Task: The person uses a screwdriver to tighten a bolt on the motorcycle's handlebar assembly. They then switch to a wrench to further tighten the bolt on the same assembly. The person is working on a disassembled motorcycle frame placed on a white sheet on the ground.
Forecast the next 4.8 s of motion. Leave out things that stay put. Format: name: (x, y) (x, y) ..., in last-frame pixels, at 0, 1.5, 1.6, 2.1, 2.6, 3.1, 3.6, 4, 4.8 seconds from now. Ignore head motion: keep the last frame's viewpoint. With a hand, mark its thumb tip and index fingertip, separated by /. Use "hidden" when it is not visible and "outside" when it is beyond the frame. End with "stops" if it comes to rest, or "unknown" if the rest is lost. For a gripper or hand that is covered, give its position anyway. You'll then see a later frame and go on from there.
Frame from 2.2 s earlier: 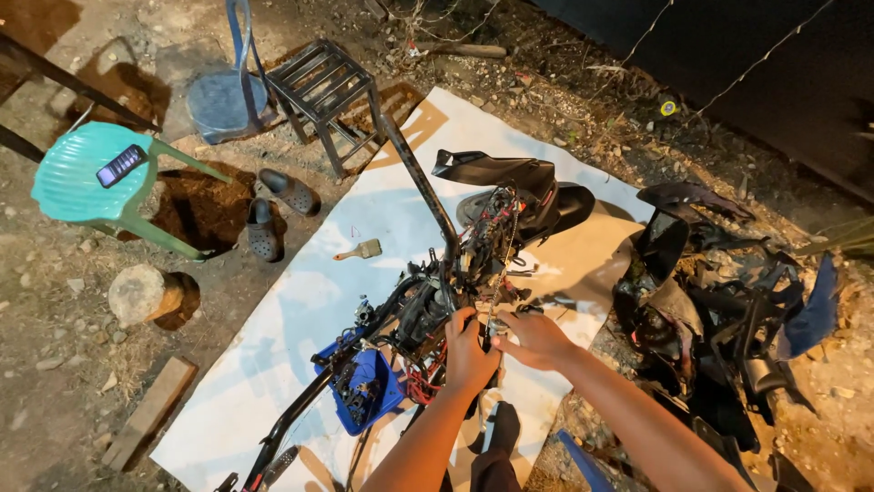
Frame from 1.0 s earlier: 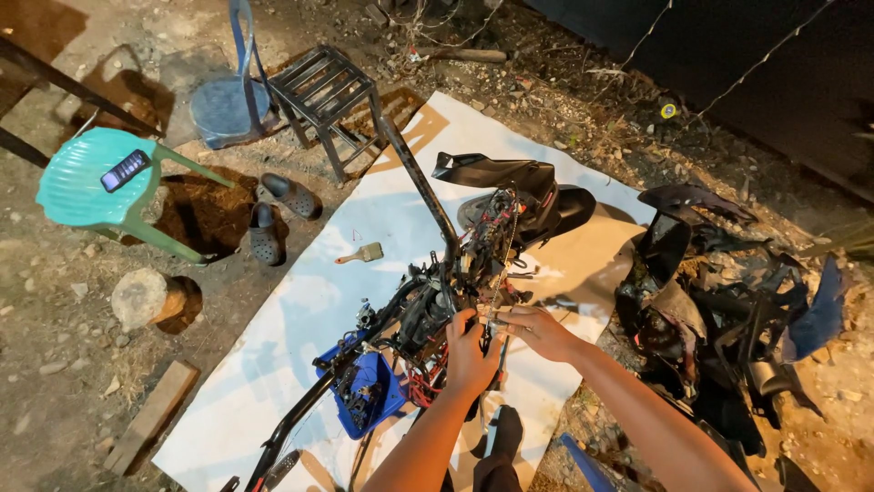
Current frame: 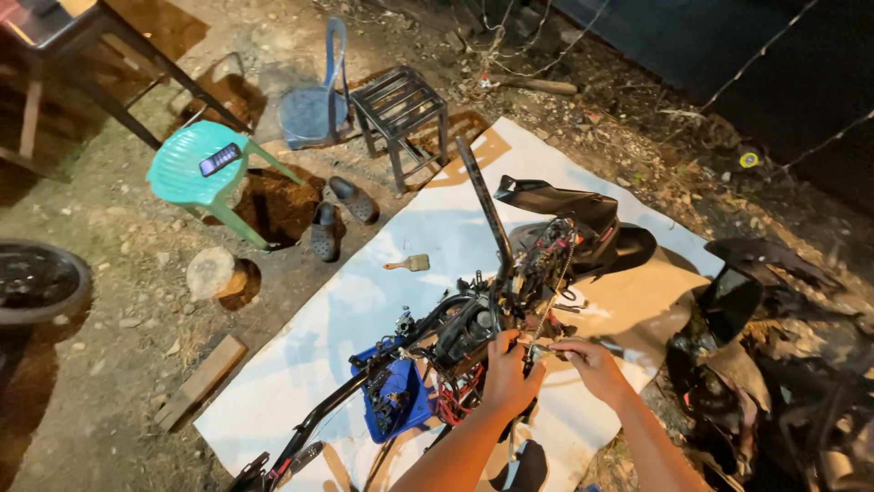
metal ratchet wrench: (552, 351) (539, 366) (531, 363) (547, 347) (539, 367) (544, 345) (538, 362) (548, 349) (550, 353)
right hand: (566, 352)/(553, 348) (552, 379)/(549, 366) (537, 377)/(537, 371) (552, 348)/(545, 347) (544, 381)/(546, 365) (547, 346)/(542, 344) (542, 377)/(544, 360) (553, 347)/(546, 345) (562, 360)/(559, 357)

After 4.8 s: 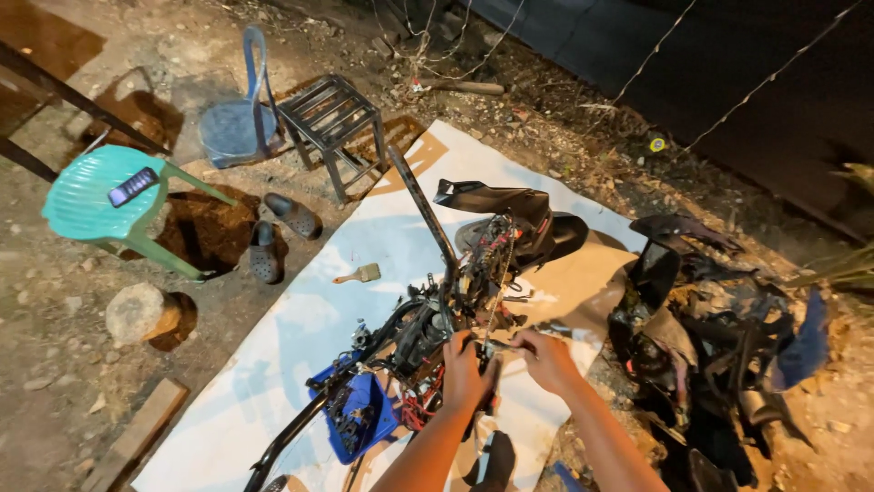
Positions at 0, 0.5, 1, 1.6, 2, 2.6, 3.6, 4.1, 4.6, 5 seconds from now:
metal ratchet wrench: (508, 346) (508, 355) (505, 339) (495, 355) (504, 340) (497, 353) (490, 356) (500, 338) (491, 353) (500, 341)
right hand: (520, 352)/(518, 349) (518, 365)/(511, 361) (516, 347)/(511, 343) (499, 369)/(501, 355) (515, 342)/(507, 339) (504, 370)/(501, 351) (497, 370)/(496, 353) (509, 339)/(500, 336) (494, 370)/(494, 369) (517, 346)/(505, 340)

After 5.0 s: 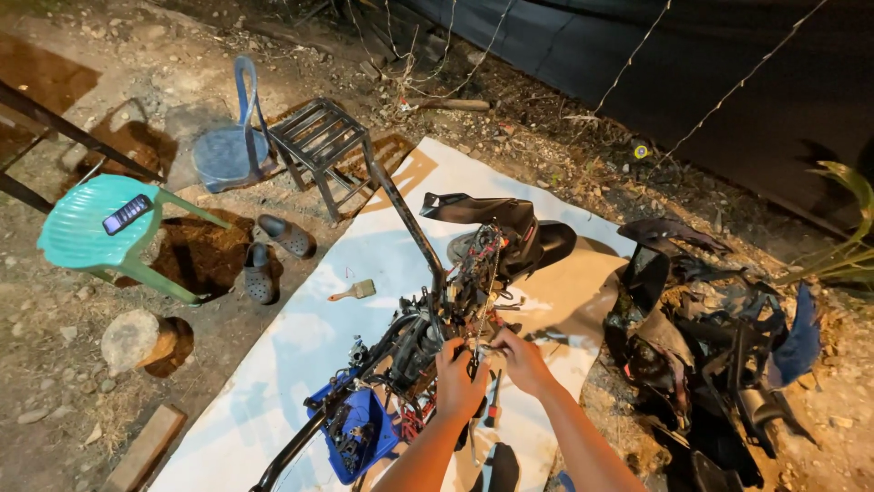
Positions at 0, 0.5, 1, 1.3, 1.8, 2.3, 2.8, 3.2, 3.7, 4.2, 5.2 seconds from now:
metal ratchet wrench: (492, 348) (499, 366) (498, 347) (497, 346) (500, 355) (494, 345) (496, 352) (491, 337) (495, 358) (490, 347) (495, 349)
right hand: (508, 353)/(496, 348) (499, 374)/(497, 359) (508, 348)/(503, 348) (504, 351)/(501, 349) (513, 359)/(520, 356) (501, 350)/(500, 346) (507, 360)/(514, 354) (497, 348)/(494, 342) (499, 369)/(500, 356) (500, 355)/(481, 344) (503, 358)/(493, 343)

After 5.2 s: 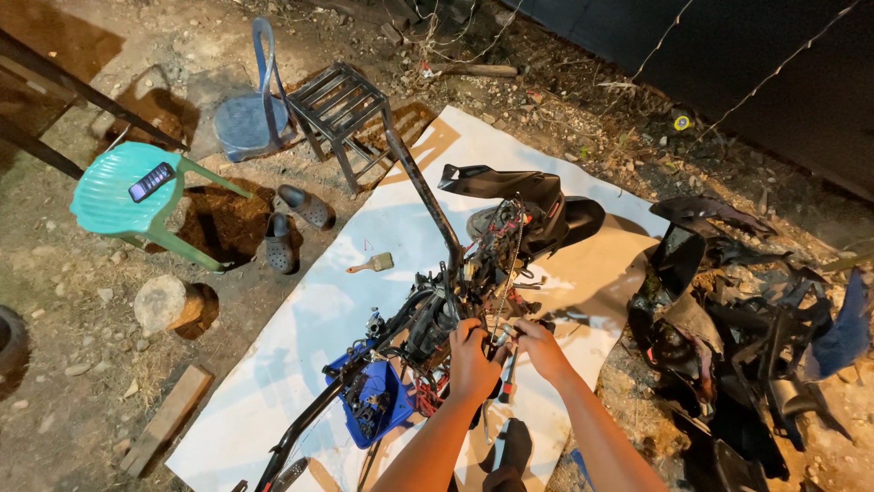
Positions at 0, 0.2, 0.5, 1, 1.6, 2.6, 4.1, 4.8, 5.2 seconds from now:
metal ratchet wrench: (513, 332) (507, 332) (513, 324) (519, 326) (513, 322) (524, 326) (527, 331) (550, 327) (582, 403)
left hand: (505, 348)/(486, 339) (513, 350)/(485, 334) (509, 356)/(491, 326) (507, 348)/(495, 332) (513, 352)/(493, 333) (517, 357)/(495, 332) (519, 355)/(495, 346) (505, 353)/(493, 334) (464, 333)/(464, 325)
right hand: (521, 341)/(511, 325) (512, 332)/(512, 334) (506, 330)/(512, 320) (513, 331)/(512, 325) (506, 338)/(516, 340) (526, 345)/(515, 345) (513, 344)/(508, 335) (525, 340)/(521, 330) (547, 390)/(543, 384)

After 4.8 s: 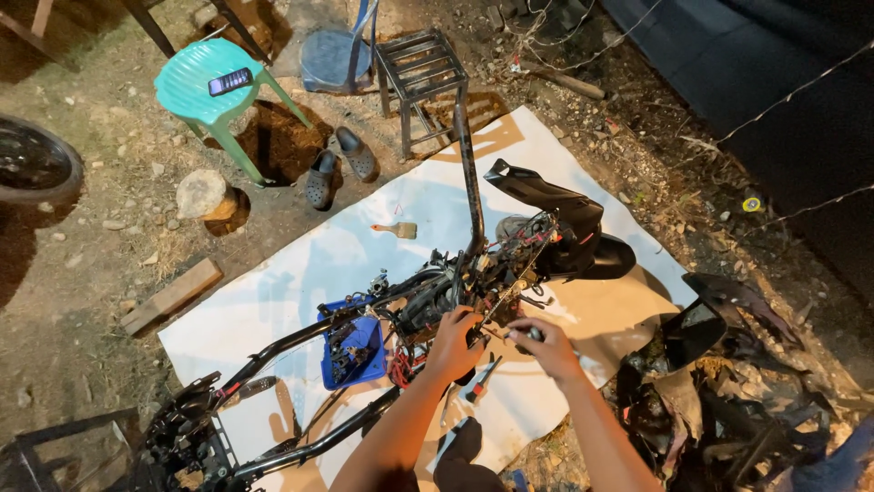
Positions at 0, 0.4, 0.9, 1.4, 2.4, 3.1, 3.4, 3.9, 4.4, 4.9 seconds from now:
metal ratchet wrench: (535, 335) (537, 413) (464, 421) (367, 433) (370, 466) (516, 374) (499, 329) (489, 315) (500, 327) (536, 295)
black motorcycle handlebar assembly: (467, 260) (469, 266) (472, 244) (472, 244) (472, 244) (472, 244) (482, 228) (477, 233) (475, 242) (473, 248)
left hand: (484, 342)/(480, 322) (454, 309)/(457, 303) (427, 409)/(428, 402) (322, 404)/(326, 400) (275, 430)/(285, 426) (428, 334)/(430, 331) (470, 283)/(462, 278) (473, 289)/(457, 287) (480, 292)/(475, 292) (480, 295)/(478, 311)
right hand: (507, 337)/(507, 327) (510, 389)/(508, 383) (437, 404)/(437, 405) (338, 391)/(339, 391) (358, 412)/(353, 416) (514, 331)/(513, 331) (487, 295)/(485, 300) (474, 300)/(468, 303) (484, 307)/(488, 308) (520, 288)/(526, 270)

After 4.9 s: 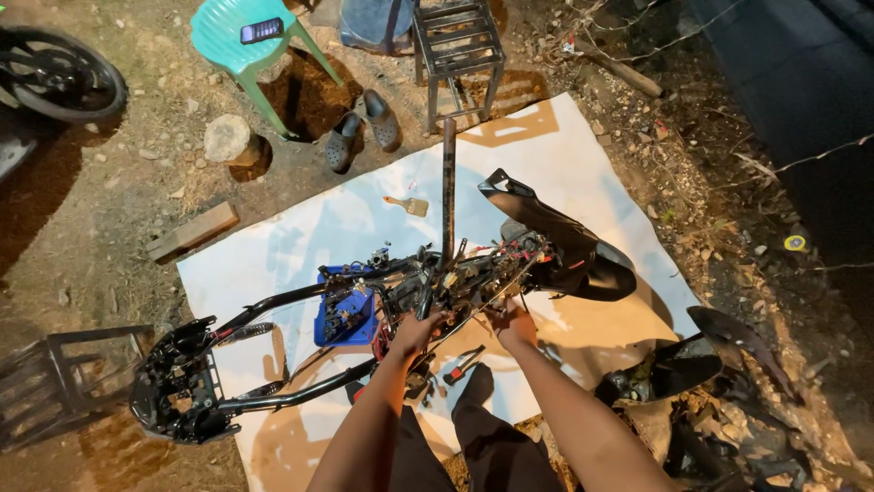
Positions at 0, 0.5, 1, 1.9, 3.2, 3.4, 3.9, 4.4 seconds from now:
metal ratchet wrench: (505, 323) (504, 337) (530, 359) (572, 395) (491, 376) (480, 368) (480, 371) (484, 378)
thin black cable: (519, 298) (530, 314) (557, 336) (548, 354) (521, 329) stops
left hand: (444, 314)/(441, 328) (440, 312)/(446, 315) (447, 300)/(437, 320) (440, 300)/(429, 316) (417, 301)/(423, 312) (427, 309)/(433, 316) (438, 324)/(429, 315) (426, 319)/(435, 314)
right hand: (490, 312)/(502, 294) (483, 333)/(498, 320) (570, 407)/(569, 400) (595, 366)/(582, 364) (485, 332)/(470, 333) (464, 320)/(462, 323) (460, 323)/(465, 331) (469, 332)/(467, 339)

